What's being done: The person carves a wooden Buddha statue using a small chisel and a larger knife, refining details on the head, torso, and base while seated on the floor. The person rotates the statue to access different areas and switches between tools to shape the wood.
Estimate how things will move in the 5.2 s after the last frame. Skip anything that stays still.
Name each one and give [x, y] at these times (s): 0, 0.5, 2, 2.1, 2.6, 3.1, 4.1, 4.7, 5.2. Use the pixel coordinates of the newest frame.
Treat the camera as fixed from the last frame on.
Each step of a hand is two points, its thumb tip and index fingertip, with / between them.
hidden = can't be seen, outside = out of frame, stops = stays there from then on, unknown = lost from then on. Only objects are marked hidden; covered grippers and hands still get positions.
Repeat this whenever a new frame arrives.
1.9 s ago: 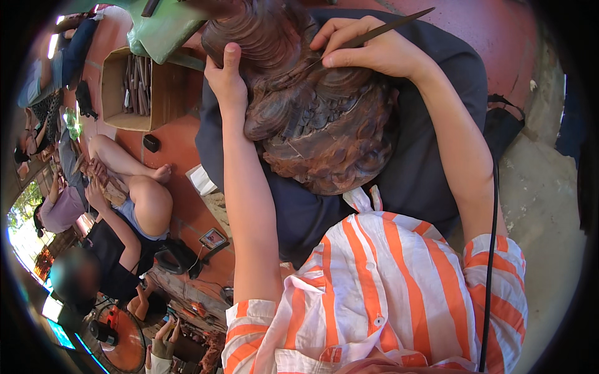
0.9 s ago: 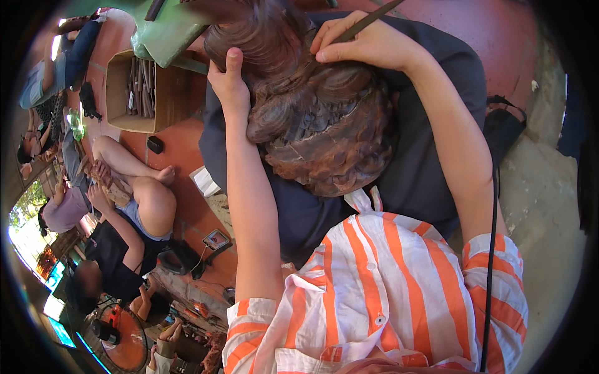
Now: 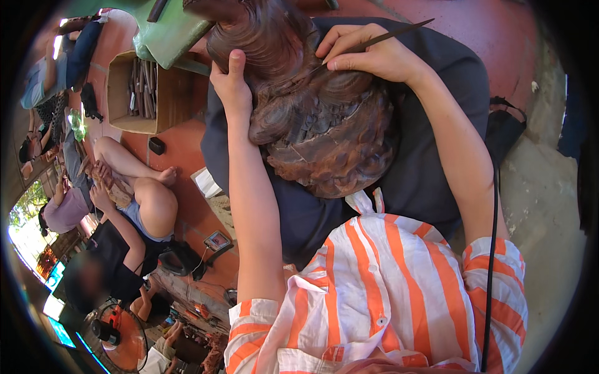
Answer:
long flat metal carving knife: [376, 40] [380, 47] [368, 35] [367, 30] [379, 32] [369, 63] [368, 97] [363, 100] [363, 101]
right hand: [333, 66]/[327, 63] [334, 70]/[327, 68] [330, 62]/[326, 61] [330, 58]/[330, 60] [341, 45]/[332, 47] [337, 81]/[328, 73] [324, 101]/[316, 86] stops

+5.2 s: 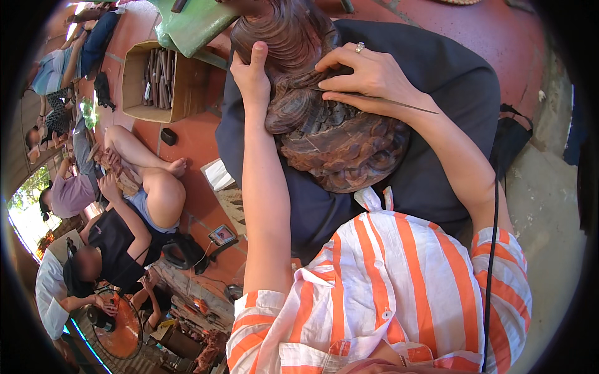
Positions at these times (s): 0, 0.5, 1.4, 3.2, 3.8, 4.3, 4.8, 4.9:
long flat metal carving knife: [376, 98] [376, 97] [383, 94] [396, 87] [402, 79] [440, 85] [402, 95] [388, 87]
right hand: [337, 93]/[332, 83] [334, 91]/[332, 82] [339, 89]/[337, 81] [347, 85]/[346, 80] [354, 75]/[348, 68] [393, 62]/[389, 49] [368, 76]/[363, 62] [357, 72]/[352, 61]

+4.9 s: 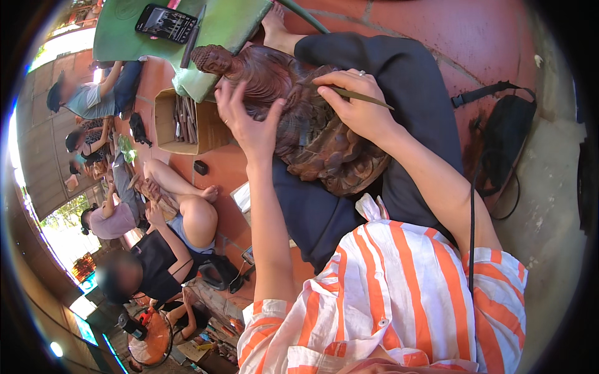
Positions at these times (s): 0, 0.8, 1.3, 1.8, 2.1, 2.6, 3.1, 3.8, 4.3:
long flat metal carving knife: [354, 95] [348, 126] [346, 120] [349, 119] [355, 126] [349, 129] [340, 136] [336, 143] [345, 145]
left hand: [280, 99]/[238, 84] [305, 101]/[288, 81] stops
right hand: [323, 90]/[319, 82] [326, 112]/[319, 101] [326, 105]/[320, 93] [327, 105]/[319, 93] [329, 111]/[320, 99] [327, 114]/[318, 103] [322, 118]/[319, 113] [321, 124]/[318, 121] [327, 129]/[321, 124]

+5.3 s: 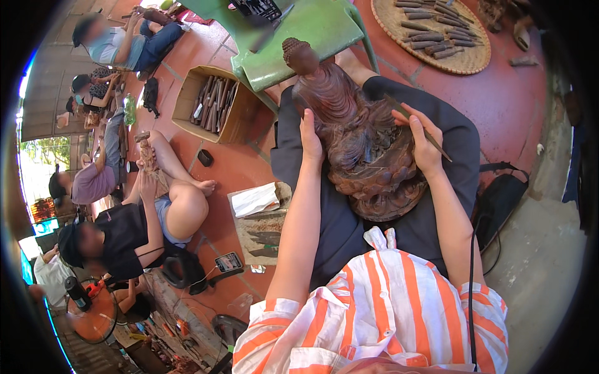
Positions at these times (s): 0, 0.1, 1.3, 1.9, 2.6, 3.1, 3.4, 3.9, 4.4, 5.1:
long flat metal carving knife: [419, 129] [420, 130] [428, 125] [398, 142] [399, 136] [398, 119] [393, 117] [390, 126] [390, 121] [391, 116]
left hand: [302, 108]/[315, 96] [300, 111]/[318, 99] [309, 120]/[322, 119] [319, 121]/[330, 111] stops
right hand: [412, 116]/[402, 105] [411, 116]/[400, 106] [409, 113]/[403, 108] [365, 133]/[367, 126] [365, 133]/[365, 127] [364, 128]/[364, 123] [363, 127]/[363, 121] [361, 131]/[361, 125] [359, 128]/[360, 122] [363, 126]/[359, 119]

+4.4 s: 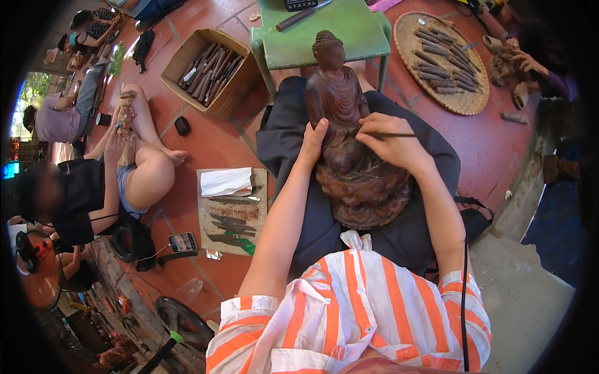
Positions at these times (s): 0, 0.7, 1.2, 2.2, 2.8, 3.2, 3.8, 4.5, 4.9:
long flat metal carving knife: [392, 136] [394, 131] [400, 129] [406, 131] [405, 135] [397, 141] [403, 136] [407, 120] [391, 126]

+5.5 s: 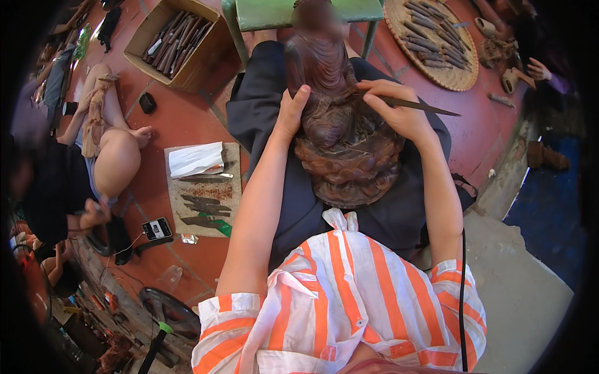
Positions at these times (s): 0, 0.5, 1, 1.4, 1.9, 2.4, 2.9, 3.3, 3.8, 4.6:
long flat metal carving knife: [410, 105] [399, 92] [396, 95] [398, 90] [391, 79] [393, 67] [385, 65] [388, 61] [368, 52] [379, 52]
right hand: [368, 97]/[365, 92] [357, 95]/[354, 90] [358, 98]/[353, 93] [361, 96]/[355, 91] [355, 95]/[351, 90] [355, 92]/[355, 89] [351, 89]/[355, 89] [355, 83]/[357, 84] [342, 87]/[349, 87] [353, 80]/[356, 81]

